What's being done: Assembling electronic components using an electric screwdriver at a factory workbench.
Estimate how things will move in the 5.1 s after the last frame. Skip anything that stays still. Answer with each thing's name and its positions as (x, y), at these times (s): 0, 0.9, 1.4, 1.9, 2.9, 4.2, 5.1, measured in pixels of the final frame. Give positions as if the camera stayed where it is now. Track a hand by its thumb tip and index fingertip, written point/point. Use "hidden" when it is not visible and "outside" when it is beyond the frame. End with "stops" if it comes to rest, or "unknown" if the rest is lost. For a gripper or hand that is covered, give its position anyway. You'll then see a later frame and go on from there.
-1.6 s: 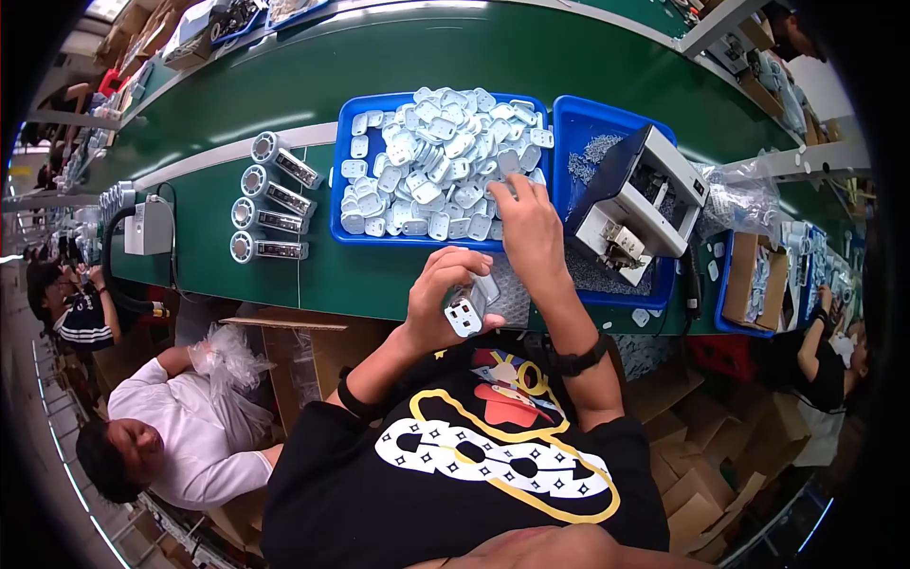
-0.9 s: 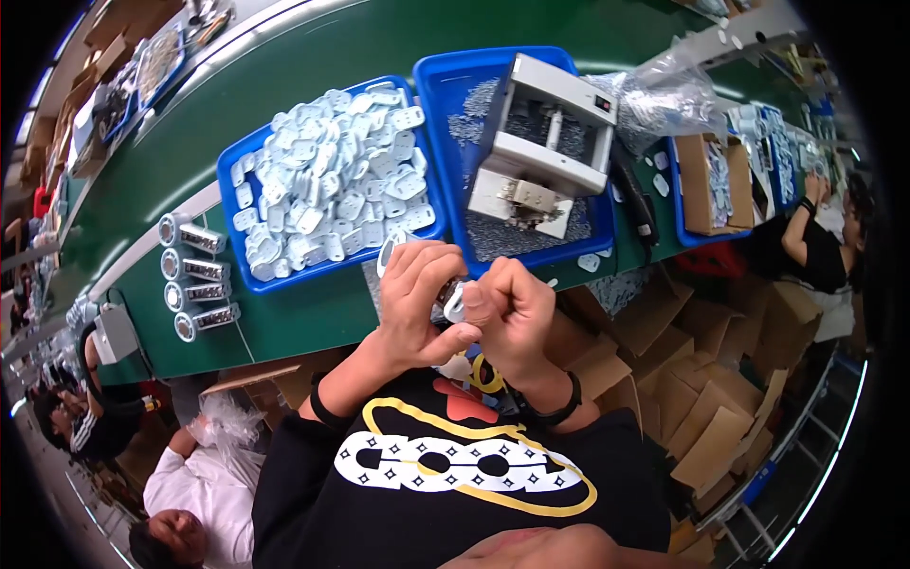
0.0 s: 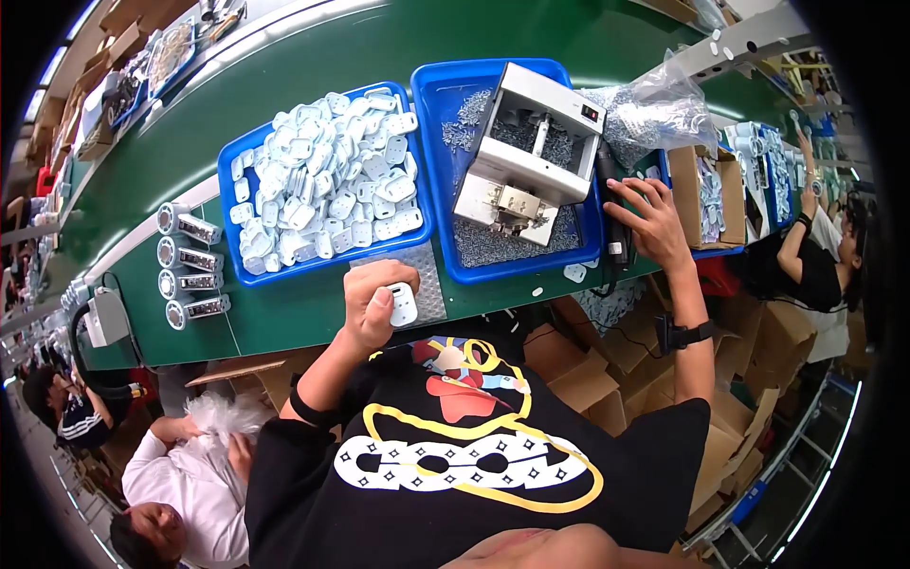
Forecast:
black electric screwdriver: (614, 216) (584, 223) (516, 340) (588, 274) (580, 298) (495, 322) (489, 326)
pale blue handheld fan body: (387, 292) (400, 283) stops
pale blue plastic end cap: (401, 304) (423, 297) (436, 296) (437, 297) (443, 297) stops
left hand: (391, 291)/(411, 288) (416, 282)/(435, 278) (428, 279)/(442, 274) (421, 279)/(442, 276) (435, 282)/(446, 276) (439, 280)/(448, 274) (436, 275)/(447, 274)
right hand: (632, 219)/(610, 205) (650, 313)/(617, 170) (616, 483)/(601, 309) (682, 382)/(665, 208) (678, 393)/(626, 206) (563, 429)/(569, 303) (548, 438)/(563, 308)

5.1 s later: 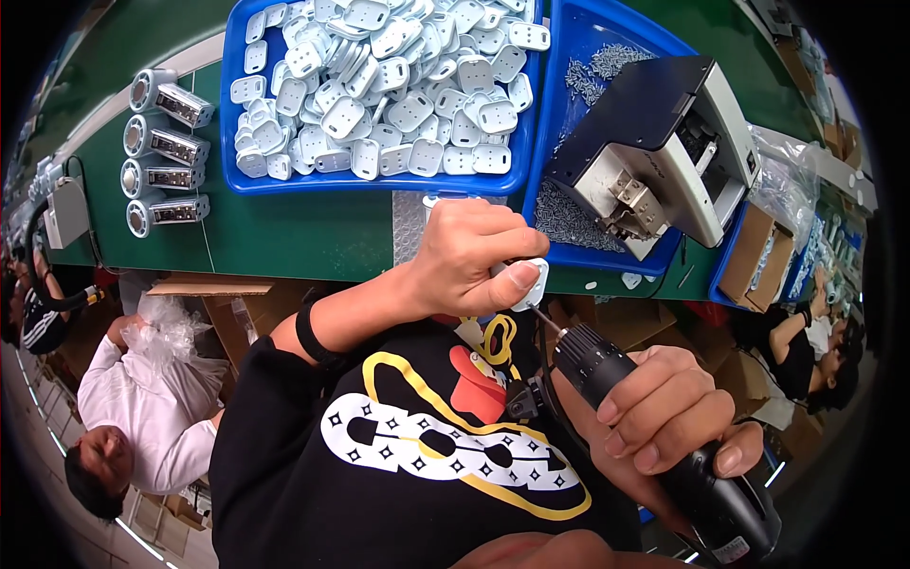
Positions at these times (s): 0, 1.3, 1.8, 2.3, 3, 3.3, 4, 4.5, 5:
black electric screwdriver: (665, 441) (517, 100) (540, 94) (526, 251) (740, 314) (674, 447) (715, 406) (664, 446) (656, 412)
pale blue handheld fan body: (486, 250) outside stops
pale blue handheld fan body: (168, 213) (168, 213) (181, 207) (422, 291) (486, 260) (492, 261) stops
pale blue plastic end cap: (529, 284) outside outside hidden hidden hidden hidden hidden hidden
pale blue plastic end cap: hidden hidden hidden (450, 334) (514, 298) (527, 295) (530, 298) (535, 292) (536, 289)
left hand: (534, 263)/(530, 251) (215, 65)/(204, 40) (204, 217)/(181, 193) (426, 354)/(452, 268) (527, 337)/(527, 263) (533, 339)/(530, 261) (538, 343)/(532, 263) (538, 336)/(539, 258) (539, 337)/(540, 256)
right hand: (659, 545)/(739, 457) (495, 132)/(547, 94) (498, 100)/(557, 73) (459, 326)/(486, 187) (755, 310)/(779, 274) (681, 521)/(762, 450) (746, 458)/(790, 394) (669, 540)/(733, 469) unknown

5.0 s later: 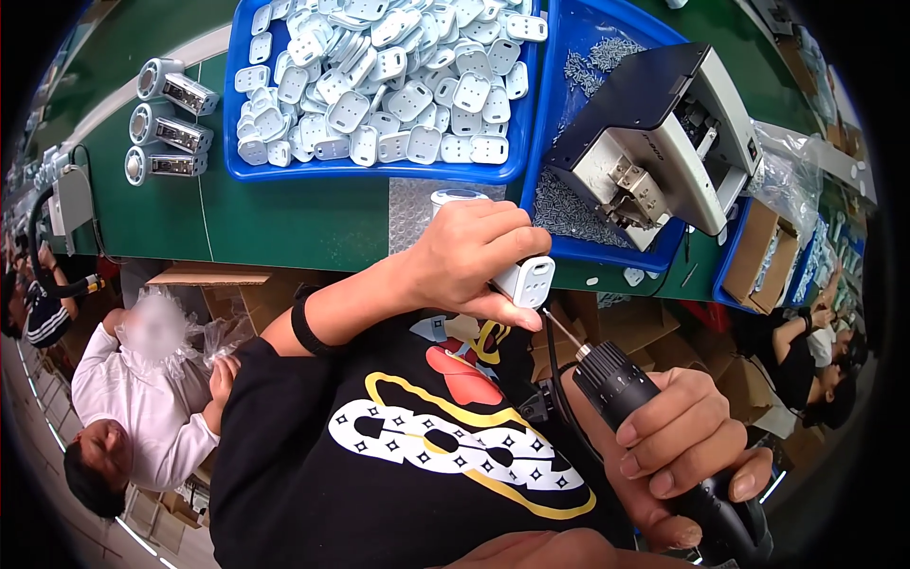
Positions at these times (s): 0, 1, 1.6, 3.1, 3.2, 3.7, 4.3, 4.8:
black electric screwdriver: (660, 405) (634, 333) (567, 174) (552, 389) (509, 371) (751, 352) (748, 288) (704, 376)
pale blue handheld fan body: (498, 252) (476, 251) outside outside stops
pale blue handheld fan body: (166, 165) (166, 165) hidden (467, 242) (479, 238) (485, 243) stops
pale blue plastic end cap: (535, 282) (518, 305) hidden hidden hidden hidden hidden hidden
pale blue plastic end cap: hidden hidden hidden (525, 285) (516, 259) (504, 265) (516, 267) (527, 274)
left hand: (537, 331)/(539, 248) (517, 376)/(530, 237) outside (518, 300)/(510, 204) (531, 295)/(523, 210) (500, 284)/(517, 228) (512, 301)/(543, 240) (515, 297)/(545, 244)

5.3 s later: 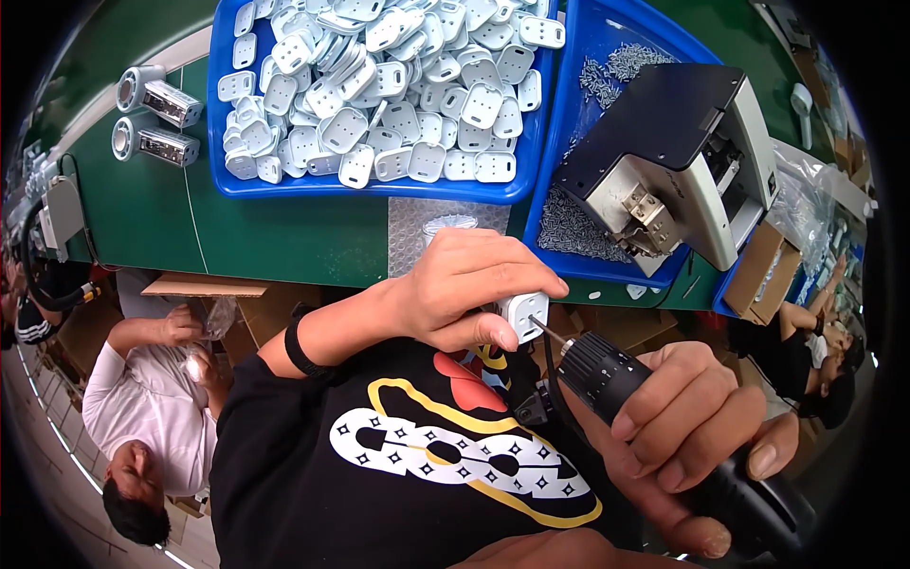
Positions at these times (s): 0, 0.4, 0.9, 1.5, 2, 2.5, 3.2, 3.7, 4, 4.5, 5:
black electric screwdriver: (682, 441) (751, 337) (704, 423) (719, 431) (491, 129) (567, 172) (579, 299) (752, 339) (735, 353) (674, 250) (768, 335)
pale blue handheld fan body: (492, 284) (490, 283) (496, 284) (470, 280) outside outside stops
pale blue handheld fan body: (156, 145) (156, 145) (156, 145) (156, 145) (156, 145) (159, 144) (452, 278) (498, 290) (485, 290) (486, 289) (487, 278)
pale blue plastic end cap: (528, 316) (529, 311) (533, 314) (532, 325) (407, 104) outside hidden hidden hidden hidden hidden
pale blue plastic end cap: hidden hidden hidden hidden hidden (481, 207) (499, 314) (524, 323) (528, 323) (547, 302) (511, 312)
left hand: (519, 359)/(553, 286) (513, 366)/(551, 274) (520, 367)/(553, 278) (527, 371)/(542, 291) outside (192, 151)/(176, 137) (515, 342)/(519, 275) (533, 300)/(530, 300) (531, 302)/(532, 297) (550, 283)/(537, 283) (519, 296)/(521, 299)
right hand: outside/(773, 477) (778, 357)/(789, 272) outside/(798, 445) (749, 521)/(803, 411) (484, 153)/(520, 119) (484, 200)/(528, 137) (494, 314)/(561, 259) (768, 350)/(783, 284) (768, 353)/(771, 282) (777, 232)/(784, 207) (787, 309)/(777, 264)

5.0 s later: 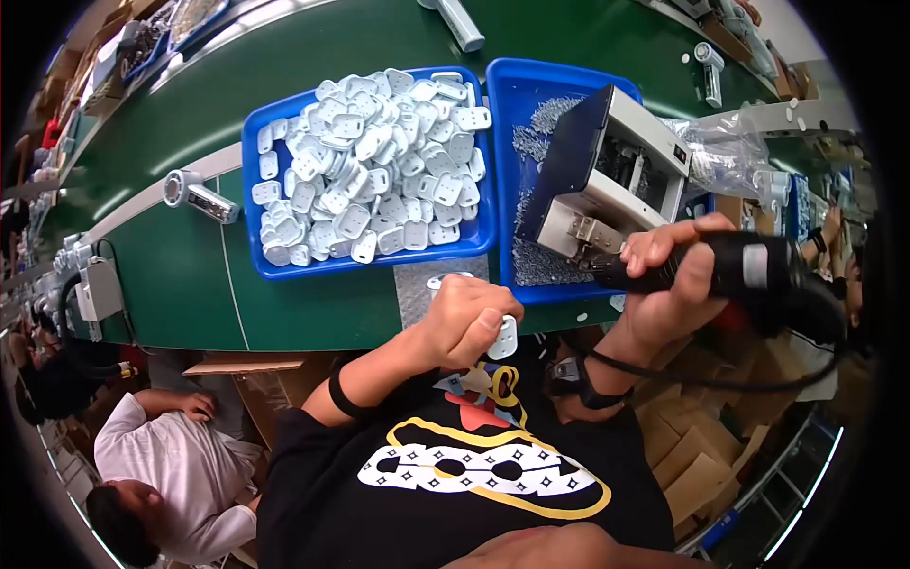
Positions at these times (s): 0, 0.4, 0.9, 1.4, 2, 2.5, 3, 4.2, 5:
black electric screwdriver: (708, 270) (696, 294) (644, 403) (666, 392) (687, 297) (636, 419) (648, 437) (526, 197) (552, 335)
pale blue handheld fan body: (476, 313) (489, 316) (480, 311) (485, 313) (486, 314) (479, 312) (449, 324) (357, 1) (357, 1)
pale blue handheld fan body: (202, 198) (202, 198) (202, 198) (202, 198) (202, 198) (202, 198) (202, 198) (195, 211) (446, 332)
pale blue plastic end cap: (502, 337) (518, 342) (520, 342) (526, 340) (524, 340) (524, 341) (513, 352) (383, 34) hidden
left hand: (502, 320)/(510, 329) (519, 323)/(523, 331) (520, 320)/(525, 328) (527, 319)/(528, 325) (525, 320)/(528, 325) (531, 318)/(525, 326) (524, 323)/(517, 329) (236, 244)/(231, 210) (495, 386)/(483, 319)
right hand: (706, 238)/(695, 215) (718, 298)/(709, 247) (660, 506)/(705, 398) (692, 485)/(714, 392) (707, 294)/(707, 225) (653, 521)/(694, 421) (662, 522)/(703, 431) (473, 215)/(499, 180) (489, 354)/(523, 305)

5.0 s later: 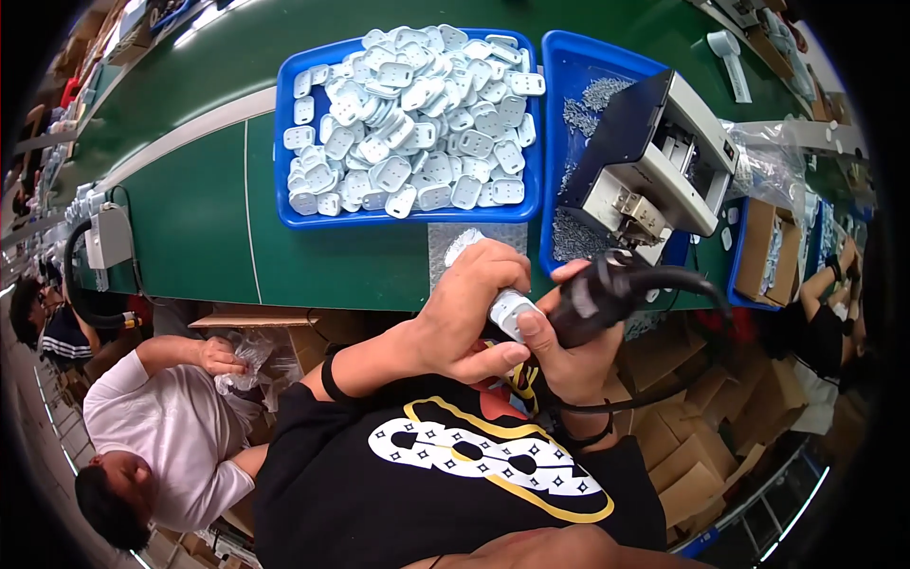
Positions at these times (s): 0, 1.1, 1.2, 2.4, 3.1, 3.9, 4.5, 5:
black electric screwdriver: (590, 304) (708, 332) (708, 327) (728, 363) (735, 313) (681, 278) (617, 262) (601, 273)
pale blue handheld fan body: (486, 284) (527, 274) (526, 274) (525, 279) (531, 276) outside outside outside
pale blue plastic end cap: (518, 317) (568, 307) (569, 306) (564, 304) (582, 298) (497, 102) (445, 23) (445, 23)
left hand: (527, 352)/(521, 280) (561, 271)/(568, 274) (562, 270)/(569, 274) (567, 271)/(566, 276) (576, 272)/(576, 273) (400, 5)/outside (274, 178)/(275, 164) (276, 166)/(270, 135)
right hand: (523, 318)/(562, 271) (734, 463)/(769, 313) (731, 458)/(763, 307) (793, 427)/(798, 313) (795, 372)/(777, 260) (650, 259)/(651, 233) (577, 258)/(587, 232) (563, 271)/(576, 255)

